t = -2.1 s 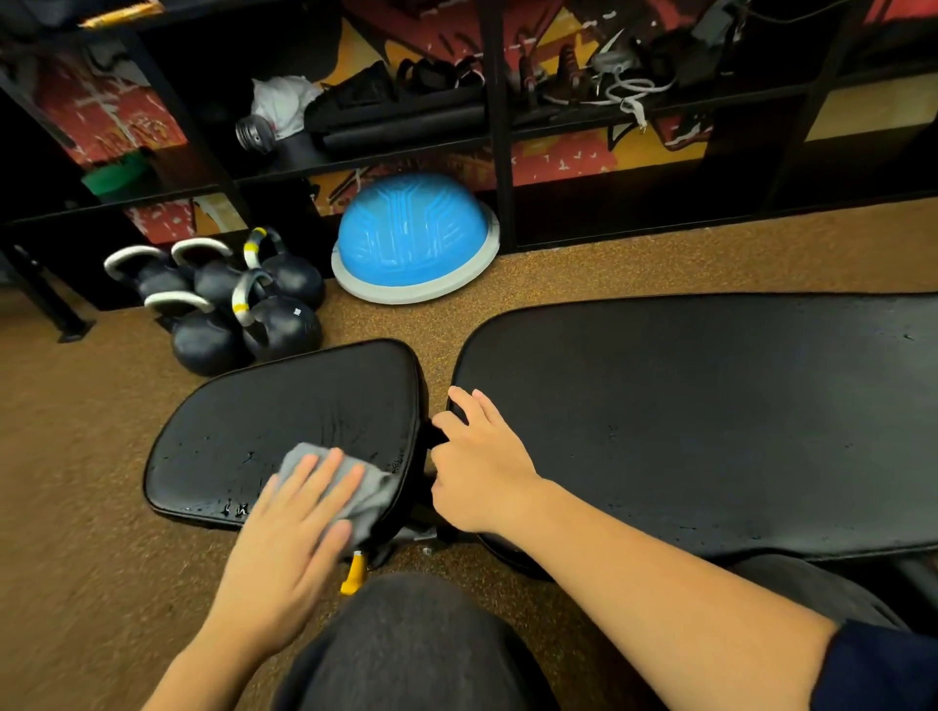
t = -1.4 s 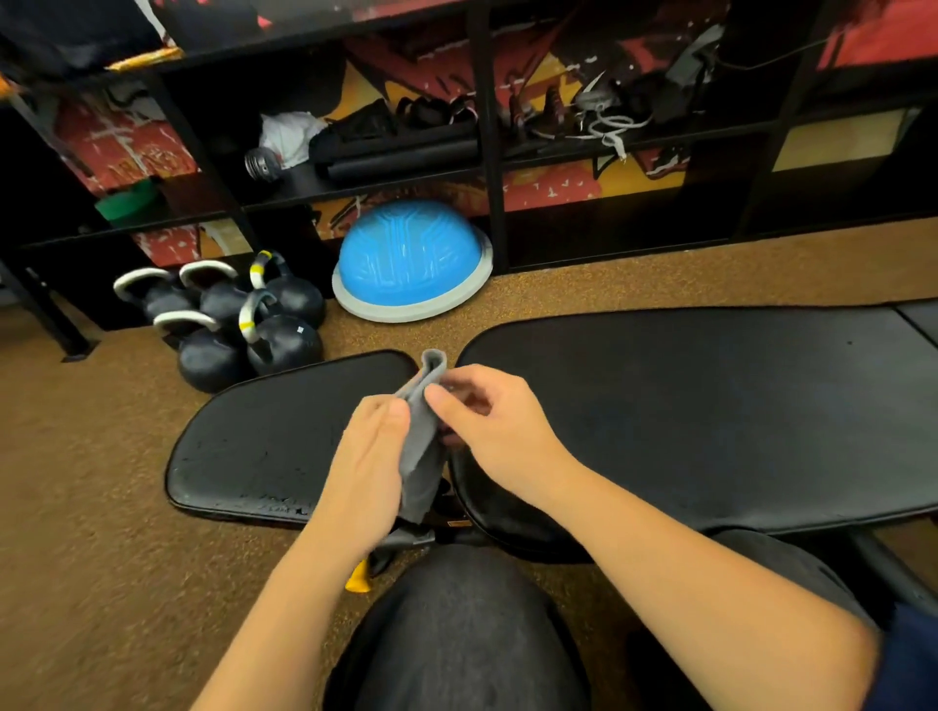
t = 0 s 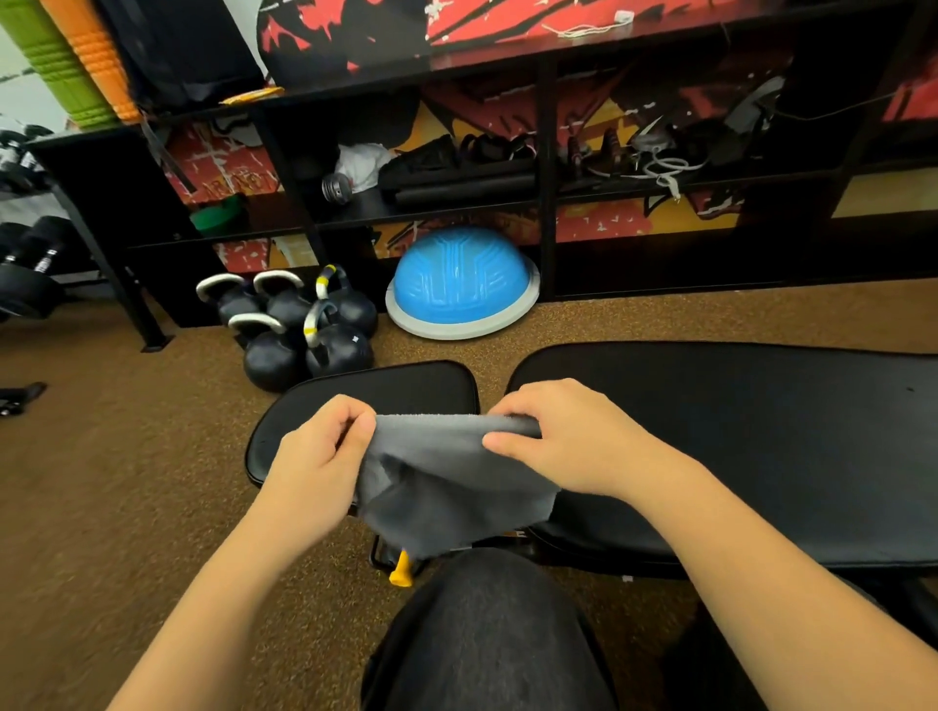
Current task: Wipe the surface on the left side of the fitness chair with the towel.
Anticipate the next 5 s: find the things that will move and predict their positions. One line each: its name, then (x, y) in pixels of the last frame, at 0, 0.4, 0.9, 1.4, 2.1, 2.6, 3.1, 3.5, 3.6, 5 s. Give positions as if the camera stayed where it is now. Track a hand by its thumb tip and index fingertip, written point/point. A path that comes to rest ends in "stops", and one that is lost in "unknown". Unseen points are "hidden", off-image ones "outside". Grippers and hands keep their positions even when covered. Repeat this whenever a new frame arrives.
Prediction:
gray cleaning towel: (447, 478) (387, 508) (379, 458) (401, 443) (293, 461) (395, 449) (315, 461) (317, 436) (348, 429) (364, 473)
left hand: (366, 415)/(375, 438) (326, 438)/(327, 459) (422, 435)/(392, 409) (495, 426)/(471, 383) (287, 435)/(276, 419) (477, 447)/(467, 408) (327, 463)/(311, 438) (373, 402)/(363, 389) (417, 407)/(407, 387) (372, 499)/(358, 464)
right hand: (483, 436)/(483, 428) (449, 457)/(463, 471) (477, 423)/(466, 407) (515, 422)/(498, 402) (515, 423)/(496, 409) (517, 424)/(493, 410) (507, 433)/(492, 427) (505, 429)/(493, 425) (508, 426)/(493, 425) (525, 418)/(503, 395)

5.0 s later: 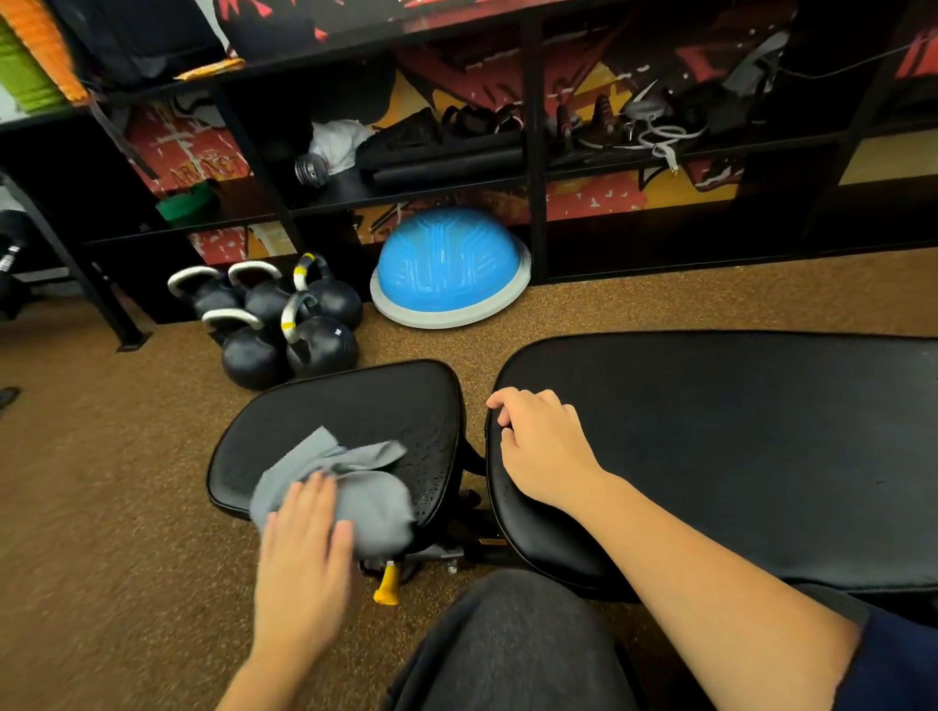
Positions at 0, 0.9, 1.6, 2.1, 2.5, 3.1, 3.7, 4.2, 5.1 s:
gray cleaning towel: (336, 493) (307, 464) (382, 471) (389, 474) (380, 488) (290, 507) (396, 471) (307, 458) (317, 452)
left hand: (344, 523)/(330, 482) (342, 450)/(339, 413) (430, 551)/(455, 504) (462, 419)/(453, 384) (464, 507)/(479, 476) (292, 468)/(273, 448) (435, 402)/(428, 372) (309, 401)/(270, 386) (323, 414)/(316, 391)
right hand: (512, 426)/(488, 400) (504, 432)/(483, 408) (505, 433)/(483, 412) (506, 431)/(482, 412) (510, 429)/(483, 409) (504, 432)/(480, 414) (505, 429)/(481, 412) (505, 426)/(480, 410) (497, 431)/(480, 422)

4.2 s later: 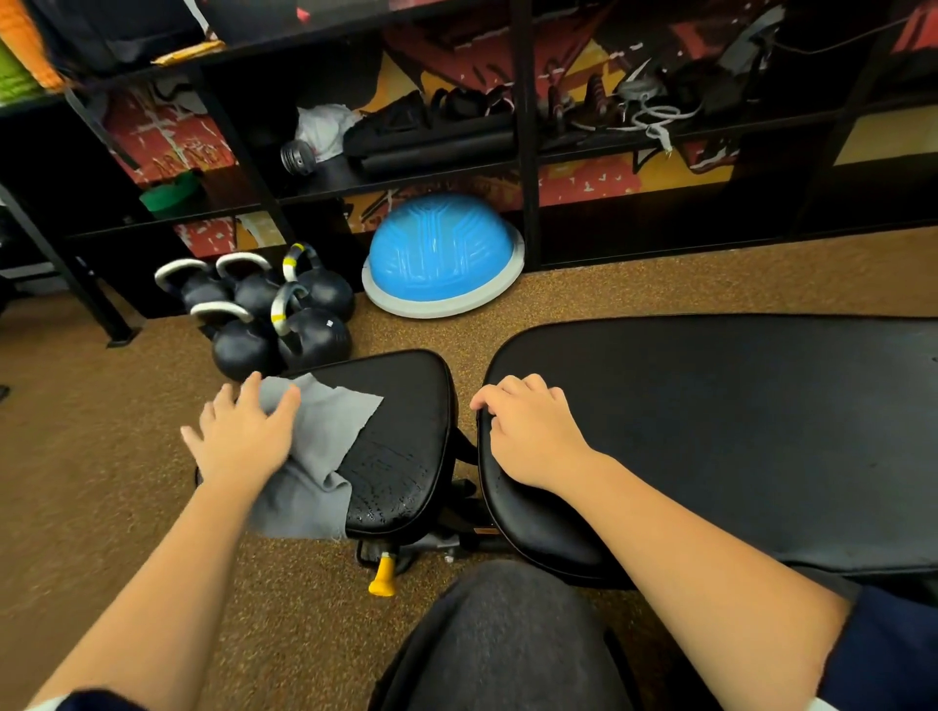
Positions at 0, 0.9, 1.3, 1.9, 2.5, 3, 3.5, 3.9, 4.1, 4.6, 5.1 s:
gray cleaning towel: (298, 452) (308, 445) (397, 464) (428, 468) (259, 463) (311, 473) (329, 485) (370, 476) (373, 445) (270, 443) (379, 467)
left hand: (298, 394)/(258, 379) (312, 407)/(305, 384) (400, 472)/(408, 431) (450, 483)/(458, 444) (284, 437)/(262, 416) (326, 467)/(317, 433) (377, 501)/(369, 468) (433, 458)/(435, 414) (386, 404)/(384, 370) (252, 431)/(241, 428) (449, 504)/(457, 469)
right hand: (497, 416)/(472, 399) (489, 421)/(471, 412) (485, 420)/(471, 411) (483, 421)/(471, 413) stops

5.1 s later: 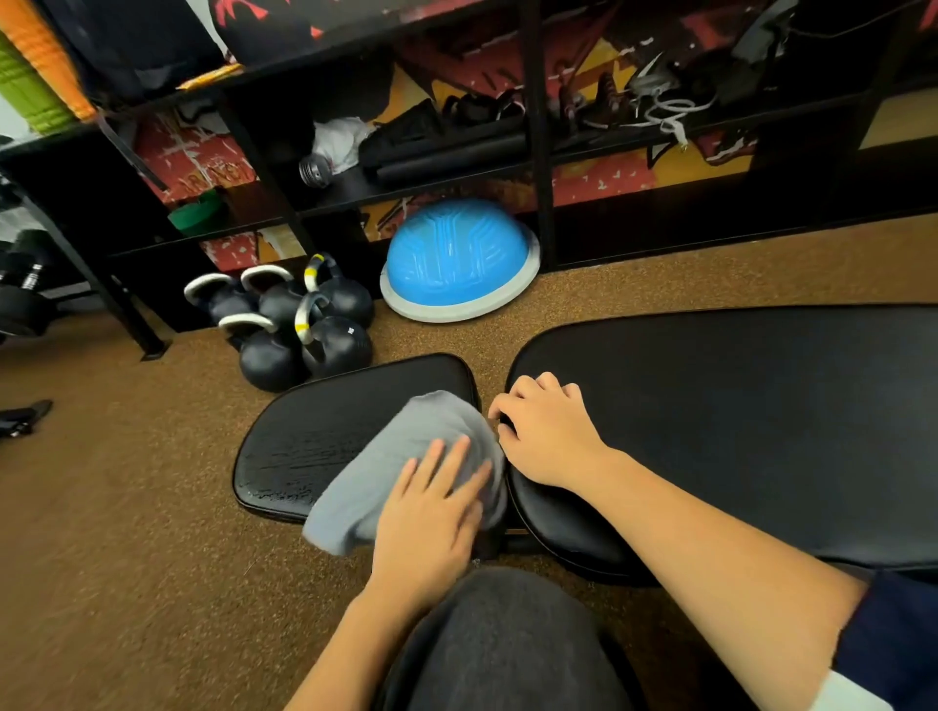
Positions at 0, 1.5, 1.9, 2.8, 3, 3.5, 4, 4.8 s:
gray cleaning towel: (407, 469) (303, 478) (377, 471) (300, 456) (310, 446) (381, 471) (305, 460) (790, 451)
left hand: (477, 505)/(483, 470) (315, 458)/(312, 432) (433, 459)/(424, 417) (313, 427)/(284, 406) (370, 411)/(345, 384) (414, 499)/(411, 460) (369, 414)/(318, 412) (823, 346)/(833, 383)
right hand: (501, 421)/(492, 414) (503, 422)/(493, 418) (496, 421)/(487, 415) (502, 423)/(491, 417) (500, 423)/(490, 417) (500, 422)/(492, 420) (502, 424)/(490, 421) (786, 430)/(782, 407)

